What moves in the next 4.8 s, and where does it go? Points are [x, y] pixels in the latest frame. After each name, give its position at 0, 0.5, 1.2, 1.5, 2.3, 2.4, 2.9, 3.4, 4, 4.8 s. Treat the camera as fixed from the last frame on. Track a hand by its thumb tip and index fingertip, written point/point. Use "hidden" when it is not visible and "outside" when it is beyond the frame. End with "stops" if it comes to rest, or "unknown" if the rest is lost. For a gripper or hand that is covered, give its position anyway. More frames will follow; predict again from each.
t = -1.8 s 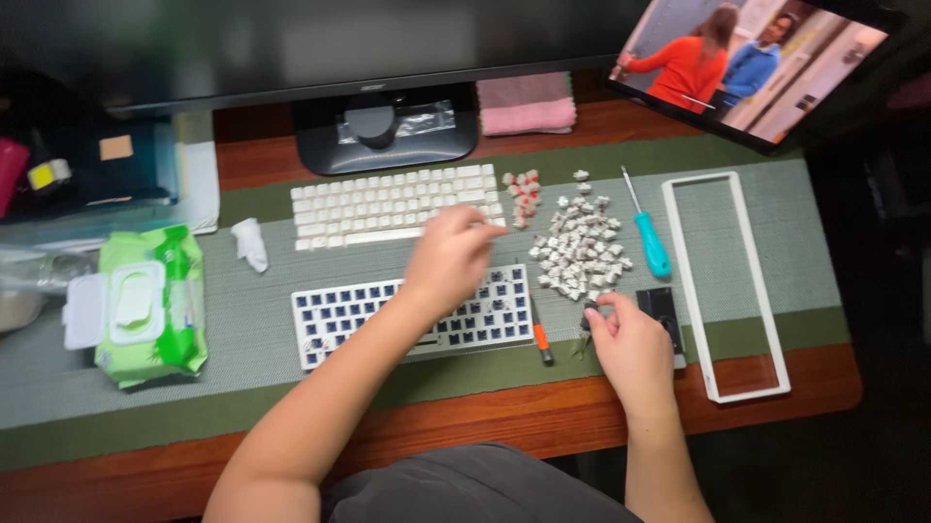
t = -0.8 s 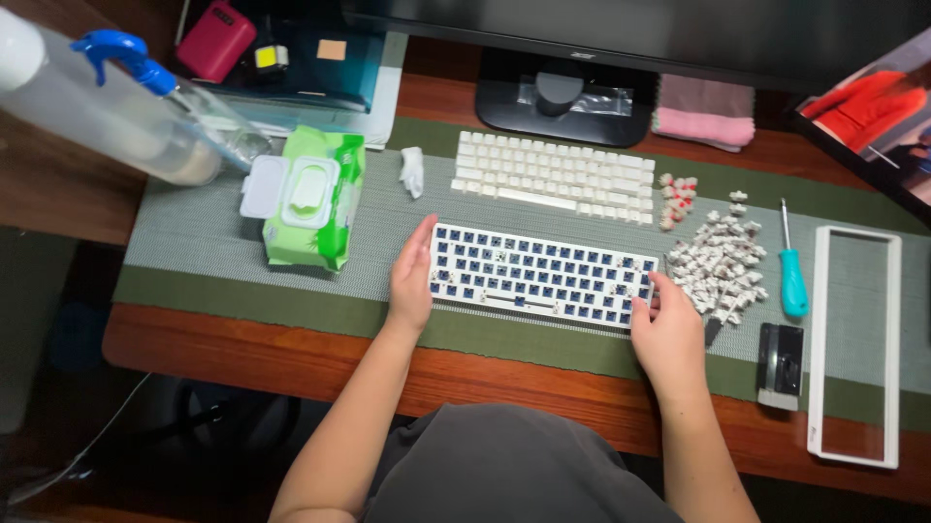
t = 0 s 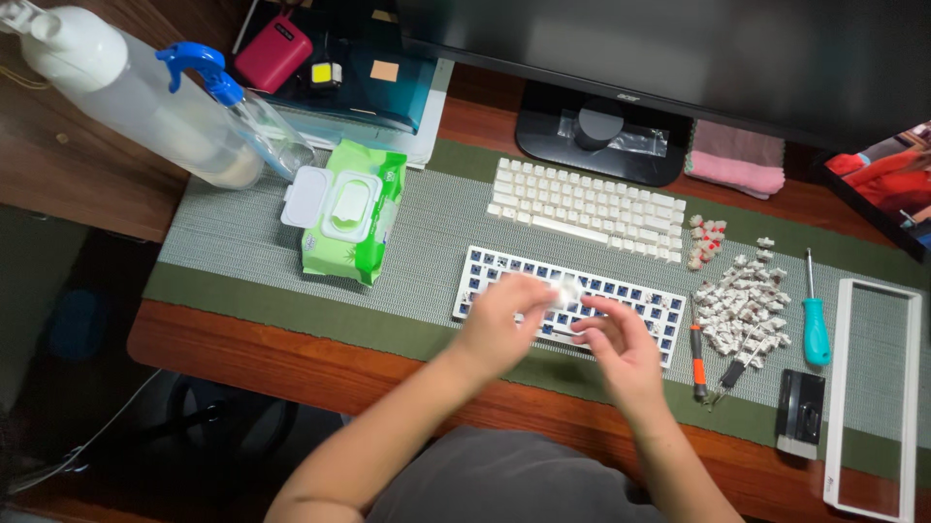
white wet wipe: [564, 292] [552, 363] [648, 302] [631, 286] [585, 273] [556, 268] [562, 271] [542, 267] [458, 251] [470, 258]
left hand: [539, 309]/[549, 295] [545, 346]/[548, 336] [490, 310]/[483, 281] [516, 324]/[473, 245] [518, 339]/[470, 247] [517, 338]/[469, 246] [516, 338]/[468, 248] [513, 339]/[457, 253] [500, 334]/[454, 254] [505, 332]/[449, 258]
right hand: [590, 331]/[588, 303] [568, 353]/[563, 354] [648, 306]/[653, 300] [643, 297]/[633, 285] [603, 284]/[587, 274] [576, 281]/[560, 271] [579, 280]/[564, 271] [560, 277]/[543, 267] [484, 267]/[465, 256] [494, 271]/[472, 257]

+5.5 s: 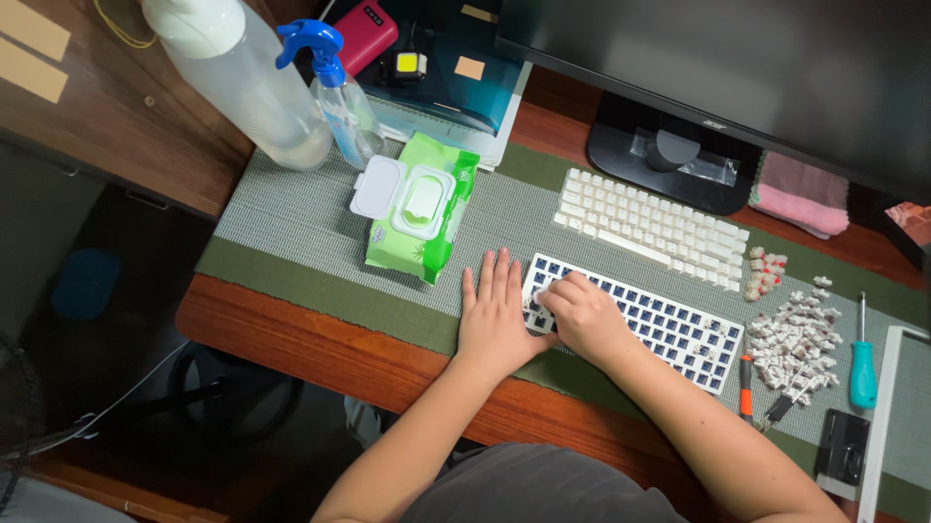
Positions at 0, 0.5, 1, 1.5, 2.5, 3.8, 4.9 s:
white wet wipe: [540, 298] [549, 284] [552, 290] [560, 301] [583, 285] [553, 313] [564, 330]
right hand: [561, 308]/[541, 297] [566, 294]/[548, 280] [570, 300]/[554, 288] [578, 306]/[565, 296] [604, 291]/[587, 284] [566, 328]/[553, 311] [573, 334]/[568, 328]

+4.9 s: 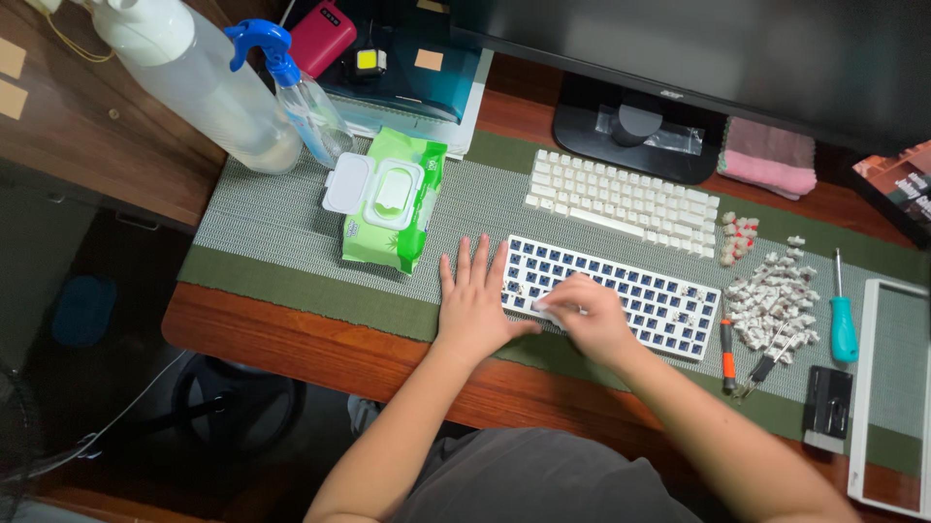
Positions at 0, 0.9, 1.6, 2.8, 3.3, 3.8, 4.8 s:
white wet wipe: [541, 307] [565, 346] [591, 326] [561, 308] [575, 305] [551, 300] [560, 316]
left hand: [540, 329]/[499, 241] [556, 326]/[551, 322] [527, 331]/[524, 325] [540, 320]/[508, 241] stops
right hand: [550, 309]/[544, 304] [568, 358]/[572, 336] [595, 335]/[598, 329] [582, 327]/[566, 310] [591, 327]/[574, 315] [573, 316]/[552, 306] [569, 338]/[558, 322]

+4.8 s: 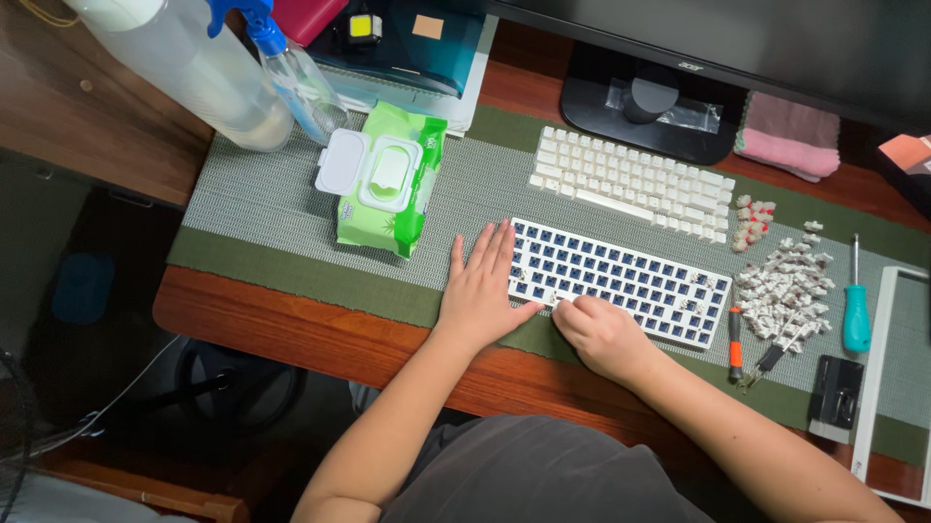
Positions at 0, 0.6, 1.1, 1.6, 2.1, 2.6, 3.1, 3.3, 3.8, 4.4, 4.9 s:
white wet wipe: [559, 305] [553, 300] [550, 300] [532, 299] [517, 286] [503, 282] [521, 254] [498, 276] [544, 258] [596, 237] [710, 271]
left hand: [539, 307]/[507, 226] [540, 307]/[508, 226] [538, 306]/[509, 226] [517, 299]/[511, 228] [512, 291]/[512, 235] [500, 283]/[511, 236] [515, 303]/[503, 224] [523, 299]/[491, 211] [527, 301]/[497, 217] [538, 302]/[519, 228] [542, 304]/[523, 231]
right hand: [567, 328]/[556, 311] [565, 322]/[553, 307] [556, 317]/[546, 303] [538, 320]/[529, 304] [525, 298]/[516, 291] [510, 298]/[504, 293] [544, 266]/[522, 257] [518, 298]/[518, 289] [557, 224]/[528, 219] [613, 239]/[594, 240] [728, 280]/[711, 276]

